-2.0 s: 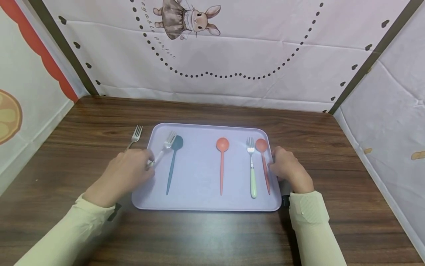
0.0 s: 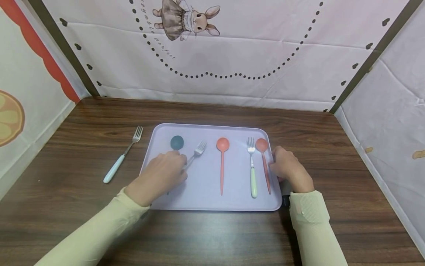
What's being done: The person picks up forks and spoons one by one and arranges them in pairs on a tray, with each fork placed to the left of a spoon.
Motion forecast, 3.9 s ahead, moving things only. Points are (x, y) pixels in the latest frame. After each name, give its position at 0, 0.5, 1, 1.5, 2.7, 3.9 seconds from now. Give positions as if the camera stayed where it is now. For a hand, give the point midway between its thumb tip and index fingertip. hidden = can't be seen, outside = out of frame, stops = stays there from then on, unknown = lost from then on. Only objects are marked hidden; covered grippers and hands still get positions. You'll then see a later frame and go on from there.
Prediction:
fork with green handle: (189, 163) (196, 165) (200, 165) (199, 170) (209, 168) (209, 168)
left hand: (174, 169) (182, 170) (191, 172) (184, 178) (194, 181) (177, 166)

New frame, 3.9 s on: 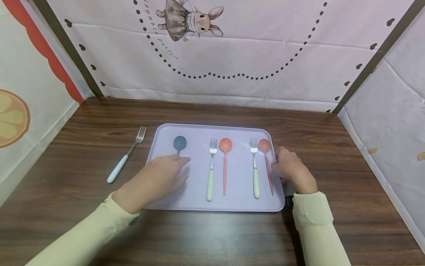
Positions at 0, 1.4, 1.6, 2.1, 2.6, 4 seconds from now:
fork with light blue handle: (127, 154) (127, 154) (127, 154) (127, 154) (132, 154) (149, 156)
left hand: (180, 166) (140, 161) (138, 159) (130, 161) (118, 165) (139, 164)

